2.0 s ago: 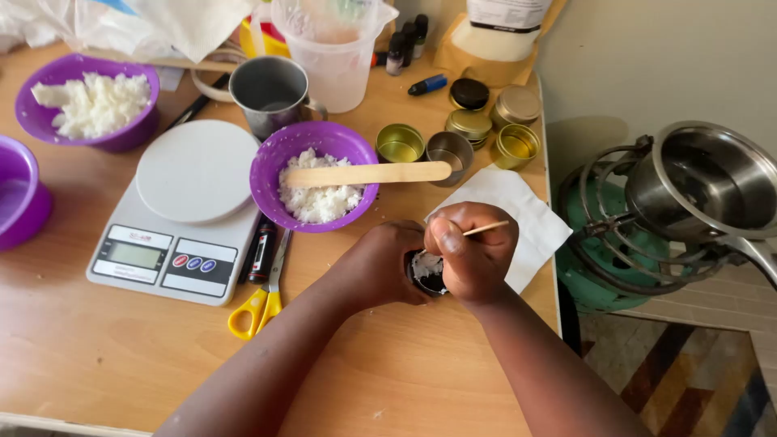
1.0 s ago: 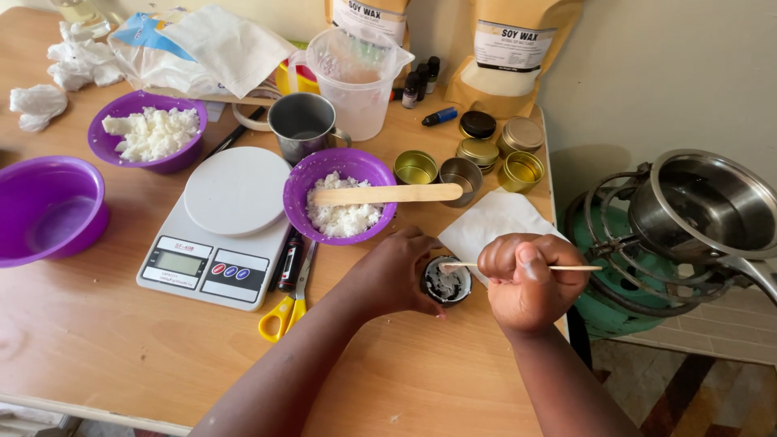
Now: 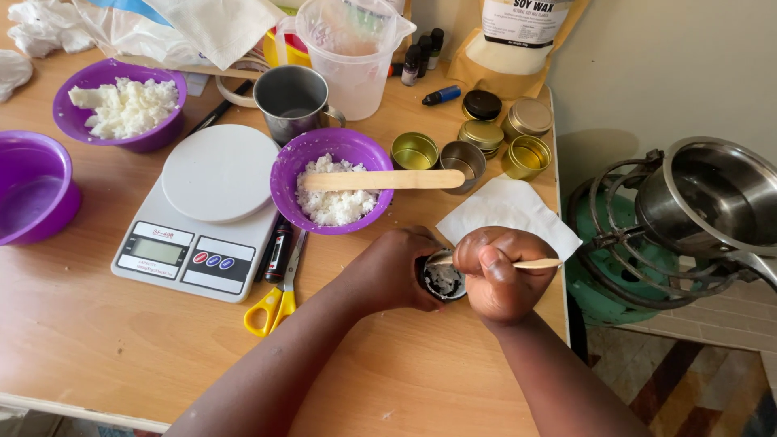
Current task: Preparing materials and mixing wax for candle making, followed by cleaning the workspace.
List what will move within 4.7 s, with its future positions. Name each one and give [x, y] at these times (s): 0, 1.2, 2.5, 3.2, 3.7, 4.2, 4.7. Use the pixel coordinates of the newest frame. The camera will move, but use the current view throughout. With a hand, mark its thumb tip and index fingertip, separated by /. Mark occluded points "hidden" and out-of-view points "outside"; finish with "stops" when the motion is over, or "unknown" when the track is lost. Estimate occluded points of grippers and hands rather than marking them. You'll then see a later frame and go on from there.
flat wooden craft stick: [494, 262] [511, 264] [490, 277] [481, 269] [536, 260] [526, 267] [508, 271]
left hand: [442, 309]/[447, 258] [439, 303]/[445, 257] [440, 304]/[446, 253] [438, 302]/[446, 259] [437, 301]/[444, 261] [432, 298]/[443, 239] [436, 305]/[441, 260]
right hand: [482, 252]/[497, 278] [511, 264]/[519, 284] [468, 283]/[483, 302] [452, 257]/[465, 281] [550, 253]/[547, 273] [540, 260]/[539, 277] [514, 272]/[526, 284]

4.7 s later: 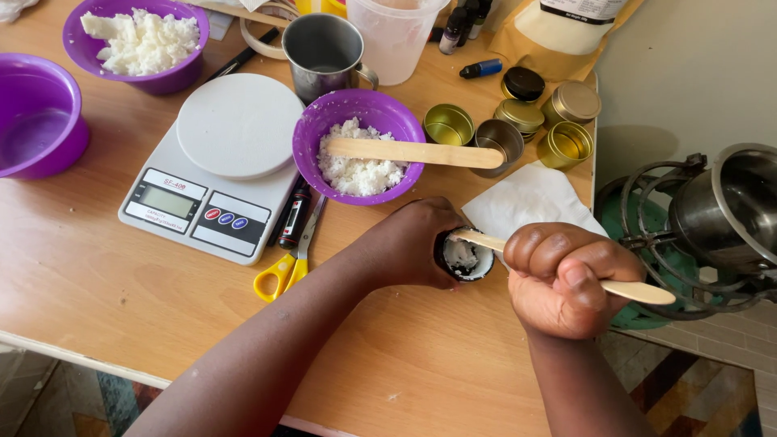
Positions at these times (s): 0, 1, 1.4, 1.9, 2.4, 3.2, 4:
flat wooden craft stick: [559, 266] [534, 257] [549, 277] [566, 267] [563, 270] [555, 275] [555, 272]
right hand: [569, 268]/[575, 282] [528, 259]/[533, 278] [558, 276]/[574, 299] [570, 266]/[582, 287] [568, 271]/[580, 291] [550, 283]/[570, 303] [556, 275]/[567, 291]

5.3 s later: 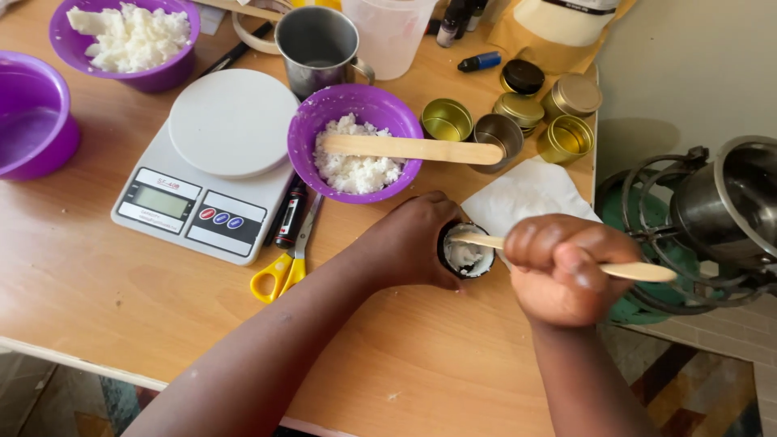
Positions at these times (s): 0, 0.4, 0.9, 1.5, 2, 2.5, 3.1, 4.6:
flat wooden craft stick: [556, 255] [568, 271] [533, 286] [562, 264] [569, 273] [559, 273] [518, 286] [559, 266]
left hand: [460, 298]/[465, 230] [458, 280]/[473, 242] [458, 284]/[473, 244] [462, 293]/[472, 230] [462, 292]/[473, 224] [468, 294]/[468, 229] [463, 280]/[462, 243] [460, 286]/[469, 235]
right hand: [564, 252]/[574, 272] [573, 272]/[590, 291] [520, 296]/[531, 307] [567, 265]/[572, 281] [575, 275]/[589, 295] [560, 276]/[568, 294] [489, 296]/[516, 310] [561, 273]/[571, 286]

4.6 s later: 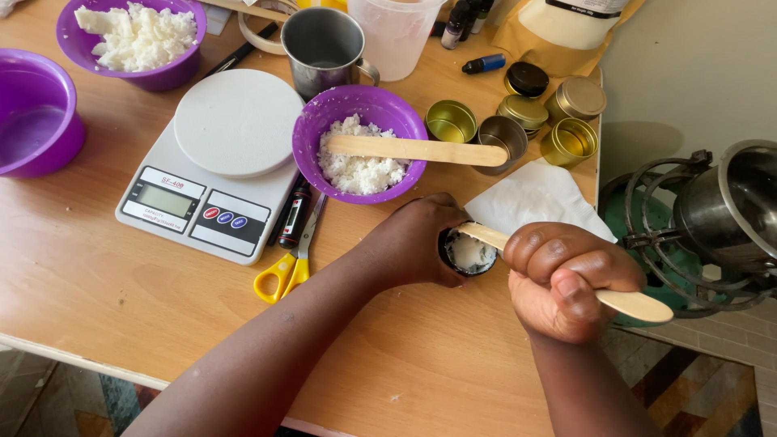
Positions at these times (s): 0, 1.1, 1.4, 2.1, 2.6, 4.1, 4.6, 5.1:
small black candle tin: [467, 250] [465, 246] [460, 247] [414, 152] [376, 132] [403, 134] [395, 129] [407, 134]
flat wooden craft stick: [560, 268] [554, 266] [523, 273] [495, 230] [451, 204] [481, 195] [471, 200] [471, 189]
left hand: [459, 287]/[468, 236] [457, 278]/[464, 225] [458, 277]/[467, 227] [402, 169]/[415, 94] [350, 131]/[385, 89] [372, 123]/[405, 112] [360, 119]/[398, 103] [372, 123]/[404, 110]
right hand: [562, 275]/[571, 288] [554, 268]/[557, 288] [505, 272]/[513, 291] [483, 270]/[478, 239] [441, 218]/[434, 196] [488, 189]/[464, 177] [473, 202]/[456, 193] [493, 184]/[461, 174]

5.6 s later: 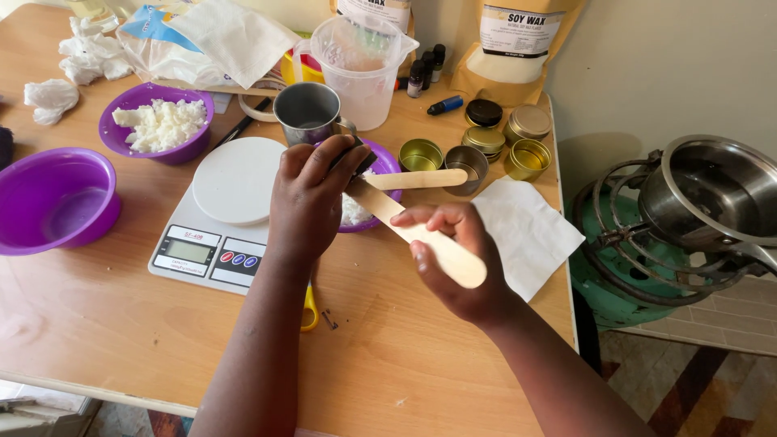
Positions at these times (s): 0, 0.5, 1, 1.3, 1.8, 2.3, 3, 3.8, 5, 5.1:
small black candle tin: [359, 159] [352, 160] [314, 142] [447, 285] [454, 282] stops
flat wooden craft stick: [410, 229] [434, 208] [457, 191] [476, 180] [423, 228] [253, 173] [264, 172] [282, 180] [285, 185] [286, 176]
flat wooden craft stick: [403, 180] [403, 180] [403, 180] [403, 180] [403, 180] [403, 180] [409, 186] [397, 212] [407, 207] [416, 198]
left hand: [339, 165]/[365, 150] [331, 164]/[357, 144] [333, 159]/[286, 117] [439, 326]/[452, 254] [386, 219]/[398, 172] [264, 145]/[297, 153] [267, 147]/[310, 160] [287, 157]/[317, 172] [299, 157]/[318, 171] [315, 156]/[316, 175]
right hand: [409, 249]/[426, 231] [464, 201]/[444, 208] [498, 184]/[465, 187] [524, 182]/[494, 180] [413, 243]/[426, 211] [438, 190]/[440, 191] [425, 195]/[415, 182] [404, 233]/[389, 205] [417, 229]/[407, 199] [429, 224]/[417, 192]

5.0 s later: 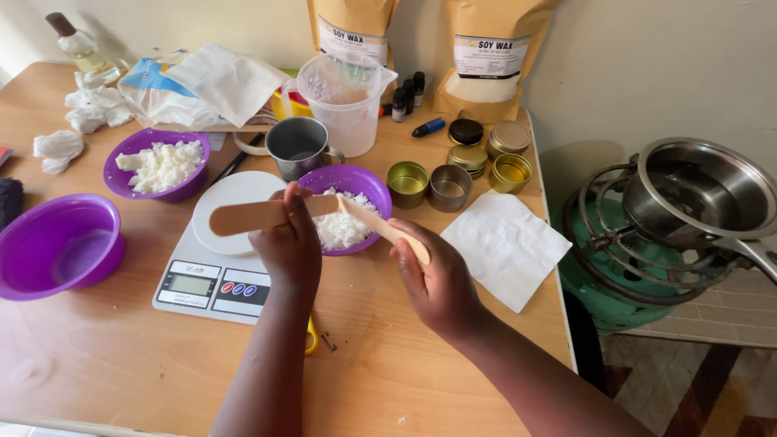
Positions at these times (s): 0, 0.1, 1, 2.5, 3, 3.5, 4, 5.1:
flat wooden craft stick: [277, 212] [278, 204] [273, 213] [276, 209] [267, 213] [251, 215] [269, 218] [315, 216]
flat wooden craft stick: [381, 227] [388, 219] [383, 244] [388, 219] [385, 217] [360, 236] [407, 198] [396, 187]
left hand: [289, 186]/[308, 197] [303, 184]/[306, 201] [279, 183]/[302, 193] [304, 177]/[308, 185] [277, 184]/[309, 201] [241, 198]/[289, 208] [275, 188]/[298, 209] [331, 197]/[314, 192]
right hand: [401, 245]/[390, 218] [411, 240]/[397, 211] [393, 258]/[378, 232] [408, 241]/[394, 214] [406, 244]/[393, 213] [373, 270]/[356, 242] [428, 205]/[444, 186] [445, 217]/[453, 184]

